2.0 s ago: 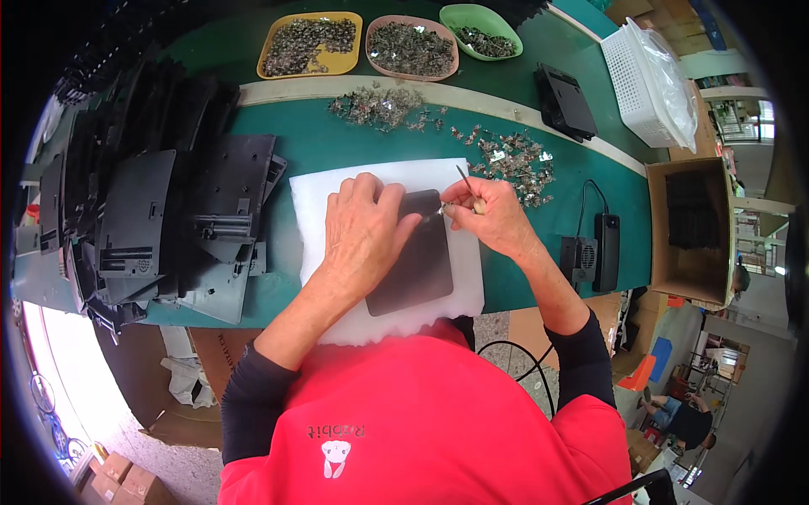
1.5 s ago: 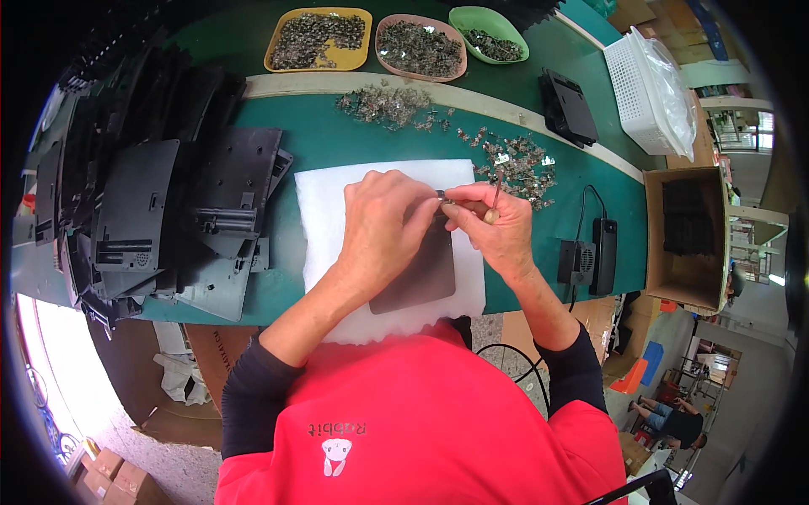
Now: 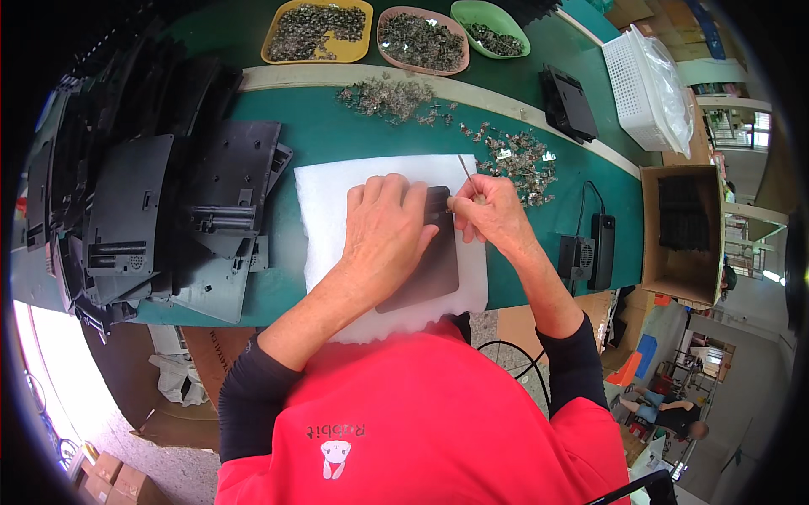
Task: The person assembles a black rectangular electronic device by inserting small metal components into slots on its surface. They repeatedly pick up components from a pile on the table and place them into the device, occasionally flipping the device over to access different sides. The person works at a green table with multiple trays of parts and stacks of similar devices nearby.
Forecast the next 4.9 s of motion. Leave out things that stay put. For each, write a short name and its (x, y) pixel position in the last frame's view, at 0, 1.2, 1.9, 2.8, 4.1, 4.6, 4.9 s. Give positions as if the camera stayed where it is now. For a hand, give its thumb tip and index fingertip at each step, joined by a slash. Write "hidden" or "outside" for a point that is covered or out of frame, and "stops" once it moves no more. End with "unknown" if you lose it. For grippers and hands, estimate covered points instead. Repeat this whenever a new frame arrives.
black rectangular plastic panel: (416, 251) (414, 252) (414, 256) (416, 257) (417, 240) (425, 232) (428, 232)
small flat screwdriver: (473, 183) (468, 185) (440, 214) (438, 209) (398, 201) stops
left hand: (423, 231)/(422, 187) (421, 228)/(421, 186) (397, 216)/(407, 189) (401, 215)/(409, 190) (393, 231)/(372, 191) stops
right hand: (451, 202)/(459, 209) (440, 200)/(449, 201) (457, 246)/(447, 208) (454, 252)/(450, 229) (414, 233)/(413, 197) (413, 237)/(418, 205) (414, 234)/(418, 207)

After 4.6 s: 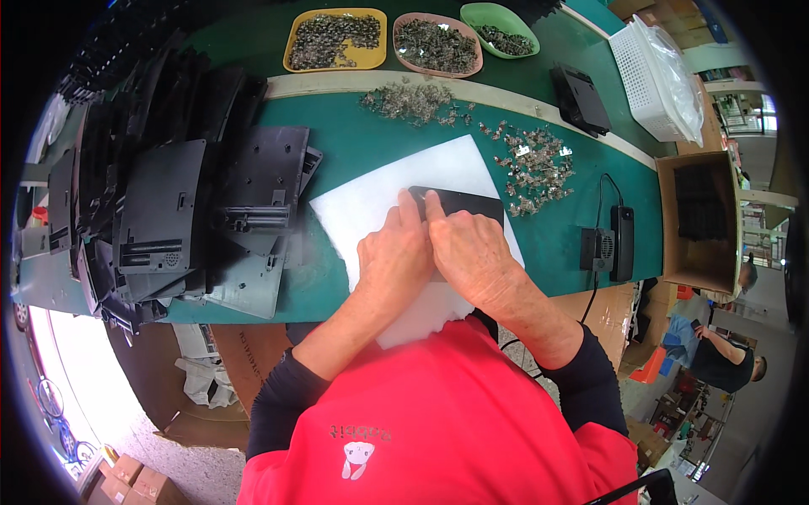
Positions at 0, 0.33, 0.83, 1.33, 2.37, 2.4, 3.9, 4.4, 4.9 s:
black rectangular plastic panel: (453, 227) (454, 227) (450, 234) (450, 233) (451, 228) (451, 229) (423, 226) (426, 239) (439, 246)
small flat screwdriver: (428, 197) (430, 197) (433, 196) (433, 196) (449, 171) (460, 169) (440, 152) (460, 175) (469, 196)
left hand: (426, 232)/(403, 191) (425, 231)/(402, 189) (424, 227)/(399, 188) (426, 227)/(399, 190) (416, 219)/(397, 185) (416, 220)/(397, 185) (399, 171)/(398, 173) (417, 187)/(406, 190) (428, 198)/(414, 200)
right hand: (441, 232)/(445, 201) (442, 229)/(445, 203) (453, 230)/(447, 192) (446, 228)/(448, 195) (461, 181)/(464, 187) (464, 178)/(466, 186) (436, 167)/(440, 160) (455, 189)/(459, 185) (462, 201)/(470, 200)

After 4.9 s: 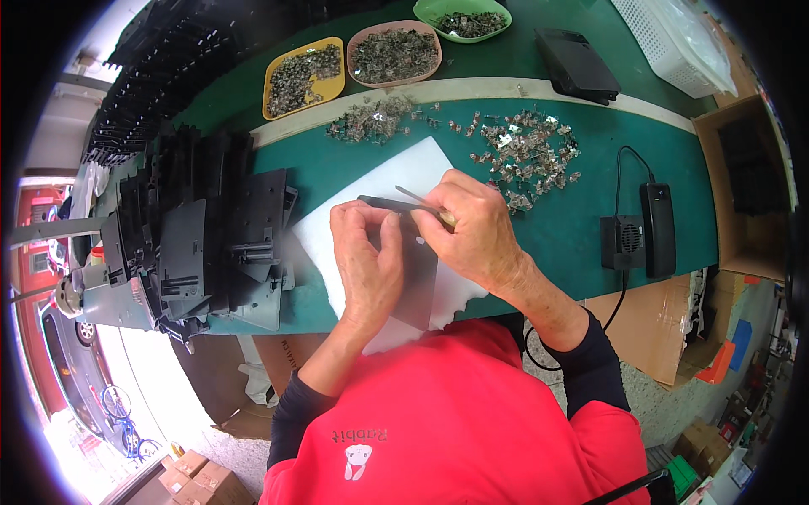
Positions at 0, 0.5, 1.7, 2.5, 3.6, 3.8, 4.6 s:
small flat screwdriver: (429, 207) (448, 231) (443, 228) (427, 228) (419, 221) (421, 221) (433, 217)
left hand: (394, 215)/(383, 219) (406, 234)/(384, 193) (401, 228)/(400, 199) (403, 228)/(398, 200) (397, 219)/(394, 197) (396, 219)/(395, 197) (408, 212)/(400, 191)
right hand: (422, 214)/(431, 212) (437, 231)/(444, 227) (466, 247)/(462, 238) (443, 246)/(446, 241) (441, 241)/(437, 236) (444, 240)/(437, 234) (461, 235)/(444, 221)

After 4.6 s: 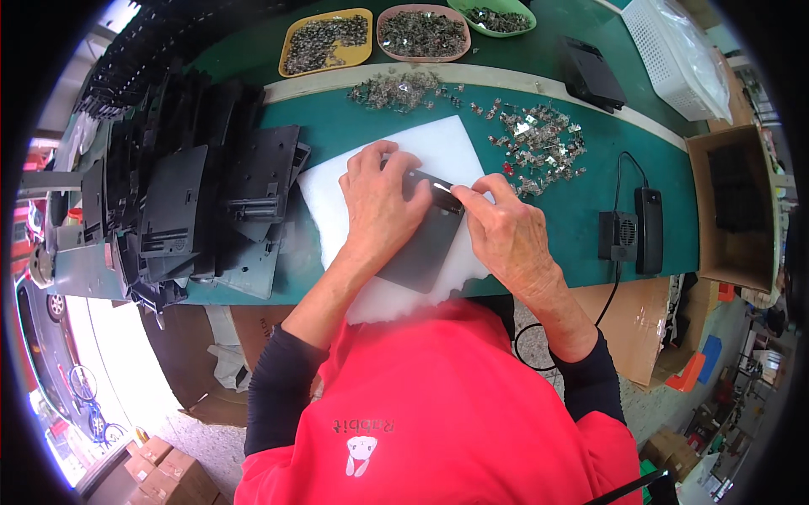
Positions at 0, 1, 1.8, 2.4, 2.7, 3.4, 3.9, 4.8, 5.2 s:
black rectangular plastic panel: (415, 236) (423, 239) (415, 228) (414, 238) (415, 239) (417, 233) (414, 217) stops
small flat screwdriver: (449, 191) (435, 190) (460, 186) (457, 187) (457, 186) (467, 183) (477, 173) (428, 125) (453, 133)
small metal spring contact: hidden hidden hidden hidden hidden hidden hidden (404, 157) (419, 147)
left hand: (420, 185)/(414, 163) (411, 192)/(418, 167) (412, 187)/(415, 153) (331, 61)/(333, 58) (331, 63)/(334, 60) (327, 53)/(326, 52) (401, 129)/(398, 136) (397, 148)/(389, 153) (383, 142)/(379, 135)
right hand: (475, 211)/(460, 195) (463, 213)/(446, 190) (464, 192)/(462, 179) (448, 196)/(456, 196) (450, 196)/(458, 194) (451, 190)/(462, 191) (459, 183)/(464, 178) (410, 141)/(412, 146) (422, 139)/(424, 144)

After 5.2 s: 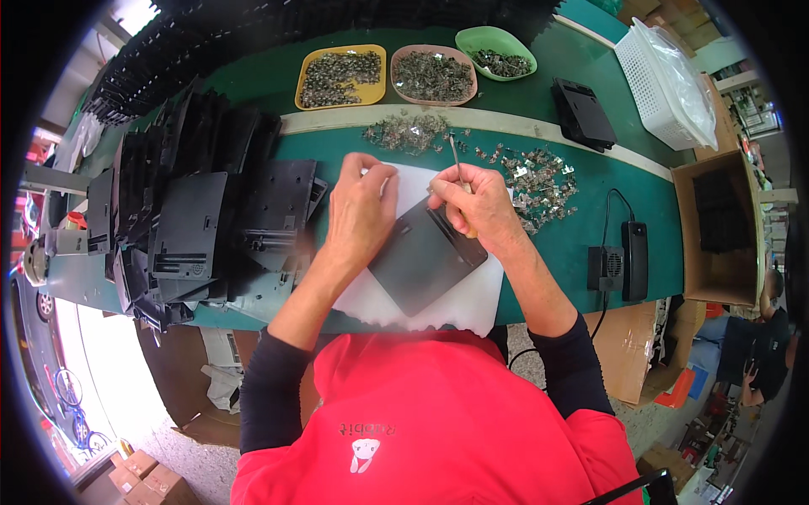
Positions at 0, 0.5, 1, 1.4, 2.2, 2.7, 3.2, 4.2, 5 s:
black rectangular plastic panel: (423, 255) (423, 255) (418, 253) (408, 258) (407, 266) (400, 261) (410, 266) (415, 273) (419, 273)
small flat screwdriver: (461, 178) (465, 206) (468, 230) (458, 220) (447, 233) (455, 230) (465, 211) (427, 229) (427, 228)
small metal spring contact: (430, 189) (428, 208) (423, 221) hidden hidden hidden hidden hidden hidden
left hand: (396, 182)/(392, 175) (419, 191)/(425, 194) (418, 218)/(418, 213) (401, 211)/(393, 210) (406, 214)/(398, 213) (403, 212)/(396, 205) (412, 219)/(404, 214) (404, 225)/(406, 219) (407, 227)/(411, 217)
right hand: (434, 183)/(434, 186) (438, 205)/(434, 198) (460, 234)/(470, 230) (449, 237)/(458, 229) (440, 243)/(450, 236) (442, 242)/(451, 233) (471, 232)/(469, 222) (457, 256)/(435, 227) (460, 257)/(435, 226)

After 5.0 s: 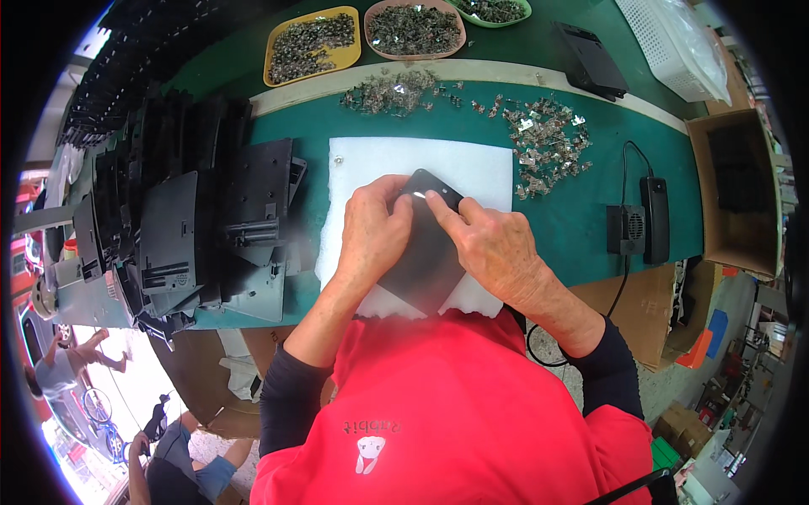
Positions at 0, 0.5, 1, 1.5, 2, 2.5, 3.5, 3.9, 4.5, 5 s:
black rectangular plastic panel: (422, 245) (423, 245) (423, 247) (432, 232) (442, 221) (444, 221) (437, 229) (436, 235) (388, 371) (434, 242)
small flat screwdriver: (425, 197) (426, 194) (443, 195) (468, 197) hidden hidden hidden hidden hidden (489, 183)
left hand: (403, 197)/(407, 185) (403, 196)/(409, 183) (405, 198)/(411, 184) (418, 183)/(413, 173) (424, 182)/(420, 172) (423, 181)/(419, 172) (418, 184)/(414, 175) (423, 188)/(416, 173) unknown
right hand: (466, 226)/(433, 194) (464, 225)/(435, 192) (453, 225)/(438, 194) (454, 202)/(449, 189) unknown

